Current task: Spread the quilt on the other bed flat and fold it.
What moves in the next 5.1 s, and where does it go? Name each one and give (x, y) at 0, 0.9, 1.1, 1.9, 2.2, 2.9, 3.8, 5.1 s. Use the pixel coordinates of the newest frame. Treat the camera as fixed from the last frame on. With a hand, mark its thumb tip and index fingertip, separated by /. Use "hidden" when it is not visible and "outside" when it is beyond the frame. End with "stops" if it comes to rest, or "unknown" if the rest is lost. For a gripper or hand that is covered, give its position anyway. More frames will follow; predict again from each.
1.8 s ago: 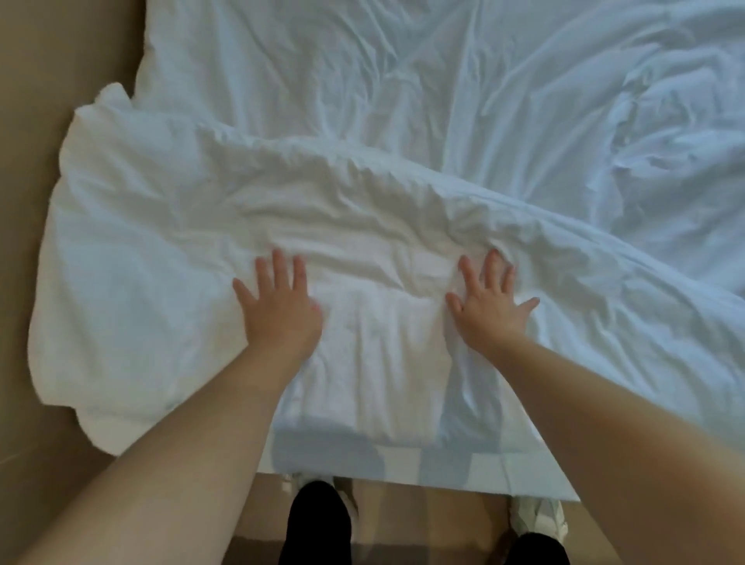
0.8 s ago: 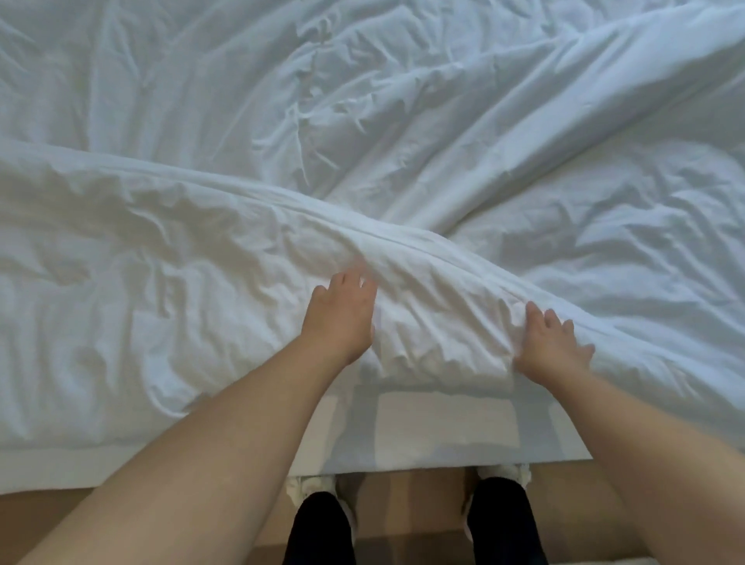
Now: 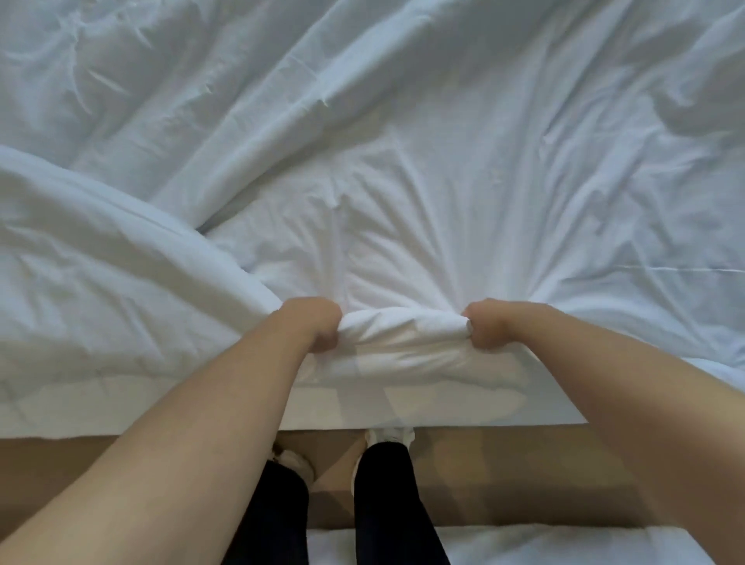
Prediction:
white quilt: (361, 186) (367, 146) (330, 150) (225, 104) (274, 154) (481, 144) (553, 131) (602, 151)
left hand: (332, 335)/(328, 330) (334, 205)/(307, 145) (219, 199)/(228, 167) (202, 132)/(144, 74) (250, 211)/(213, 173) (493, 203)/(518, 156) (547, 273)/(587, 211) (584, 128)/(573, 101)
right hand: (475, 333)/(469, 329) (471, 211)/(471, 153) (410, 206)/(416, 184) (329, 161)/(351, 101) (347, 220)/(374, 183) (674, 272)/(680, 238) (668, 218)/(668, 174) outside

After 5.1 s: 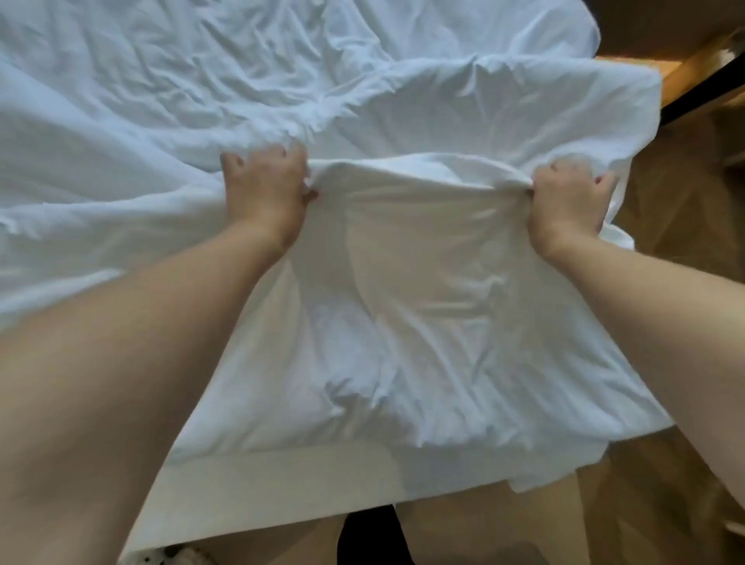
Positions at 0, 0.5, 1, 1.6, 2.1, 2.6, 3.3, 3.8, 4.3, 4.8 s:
white quilt: (349, 210) (361, 223) (354, 245) (309, 267) (214, 277) (106, 236) outside outside outside outside
left hand: (315, 189)/(295, 163) (354, 289)/(332, 244) (337, 470)/(367, 380) (241, 468)/(296, 412) (178, 467)/(191, 432) outside outside outside outside outside
right hand: (555, 195)/(542, 186) (469, 281)/(477, 252) (550, 354)/(586, 422) (422, 396)/(415, 418) (354, 436)/(359, 470) (247, 293)/(258, 269) outside outside outside outside

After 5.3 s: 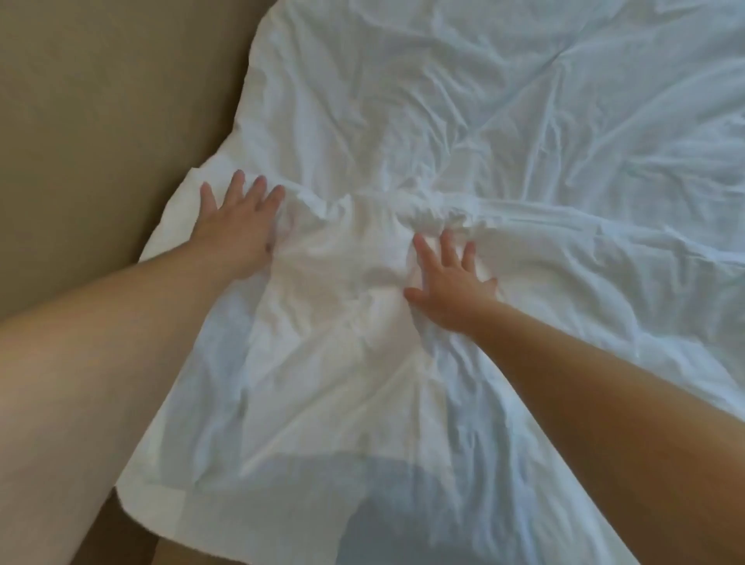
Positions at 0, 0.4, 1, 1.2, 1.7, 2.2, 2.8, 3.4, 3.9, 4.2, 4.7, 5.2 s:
white quilt: (466, 221) (441, 191) (423, 212) (426, 210) (471, 191) (679, 293) outside outside outside outside outside outside
left hand: (266, 237)/(275, 181) (236, 135)/(222, 98) (360, 221)/(331, 179) (358, 218)/(331, 177) (357, 209)/(326, 175) (582, 312)/(545, 272) outside outside outside outside outside outside
right hand: (405, 285)/(418, 233) (426, 229)/(451, 177) (438, 249)/(462, 209) (436, 248)/(459, 209) (436, 241)/(458, 200) (696, 343)/(705, 300) outside outside outside outside outside outside

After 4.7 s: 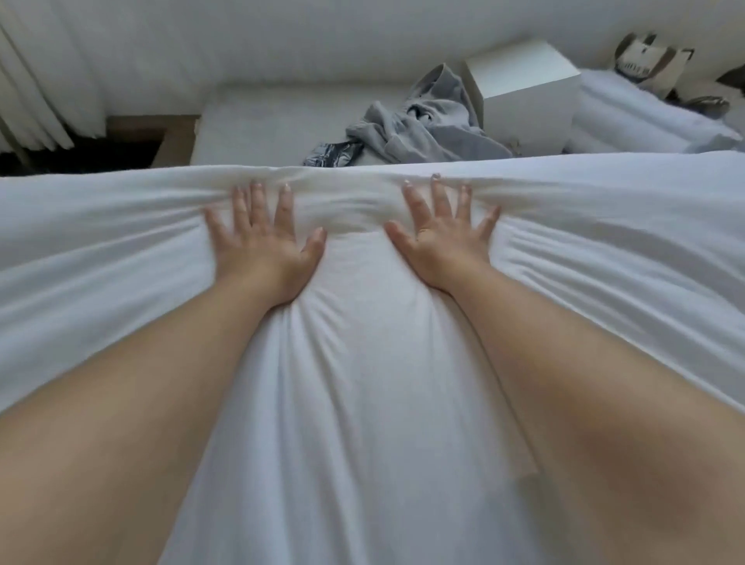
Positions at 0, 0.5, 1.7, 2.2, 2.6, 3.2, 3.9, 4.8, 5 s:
white quilt: (372, 361) (367, 322) hidden hidden hidden hidden hidden hidden hidden
left hand: (316, 229)/(282, 185) (321, 200)/(294, 201) unknown
right hand: (389, 220)/(407, 183) (393, 192)/(412, 182) unknown

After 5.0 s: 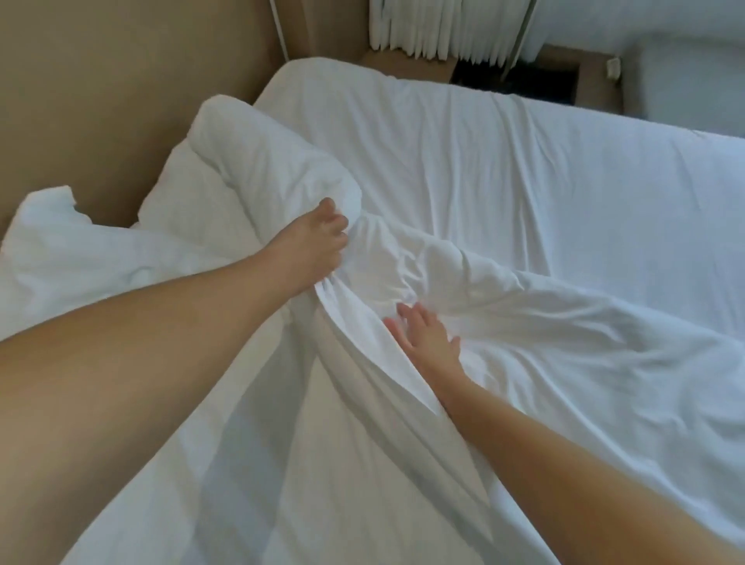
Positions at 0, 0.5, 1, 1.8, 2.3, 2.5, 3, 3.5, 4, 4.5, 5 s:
white quilt: (361, 361) (312, 491) (315, 529) (223, 497) (193, 563) (263, 493) (287, 560) outside outside outside outside
left hand: (302, 251)/(314, 255) (90, 368)/(112, 363) outside/(142, 498) outside outside (8, 515)/(9, 517) outside/(202, 531) outside outside outside outside
right hand: (381, 318)/(389, 311) (301, 472)/(283, 416) outside/(271, 560) outside/(227, 518) outside outside outside outside outside outside outside

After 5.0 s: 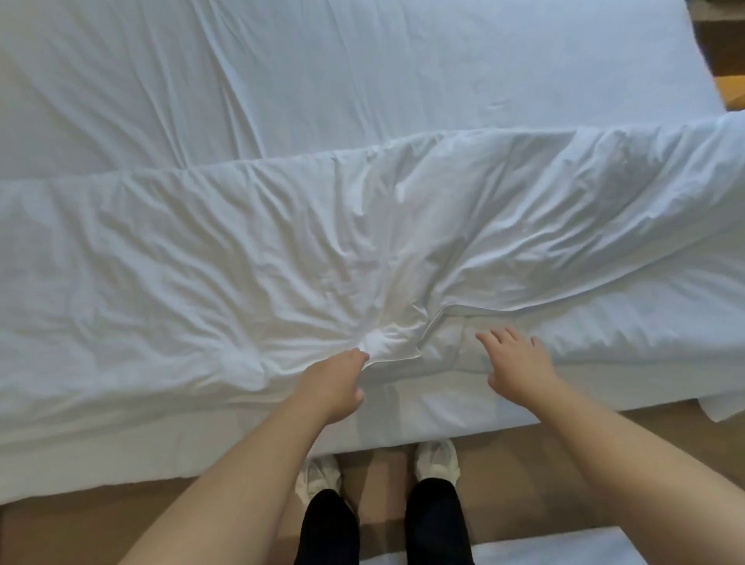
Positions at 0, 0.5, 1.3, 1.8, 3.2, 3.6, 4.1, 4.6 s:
white quilt: (361, 268) (436, 253) (525, 247) (585, 239) (672, 210) (628, 228) (635, 231) (665, 230)
left hand: (355, 382)/(365, 356) (448, 311)/(445, 269) (561, 325)/(561, 291) (641, 285)/(633, 271) (669, 130)/(666, 100) (623, 218)/(599, 187) (636, 316)/(637, 289) (697, 267)/(681, 243)
right hand: (496, 367)/(478, 331) (548, 293)/(521, 252) (670, 290)/(643, 253) (734, 218)/(720, 213) outside (701, 197)/(706, 174) outside/(719, 283) (735, 262)/(713, 240)

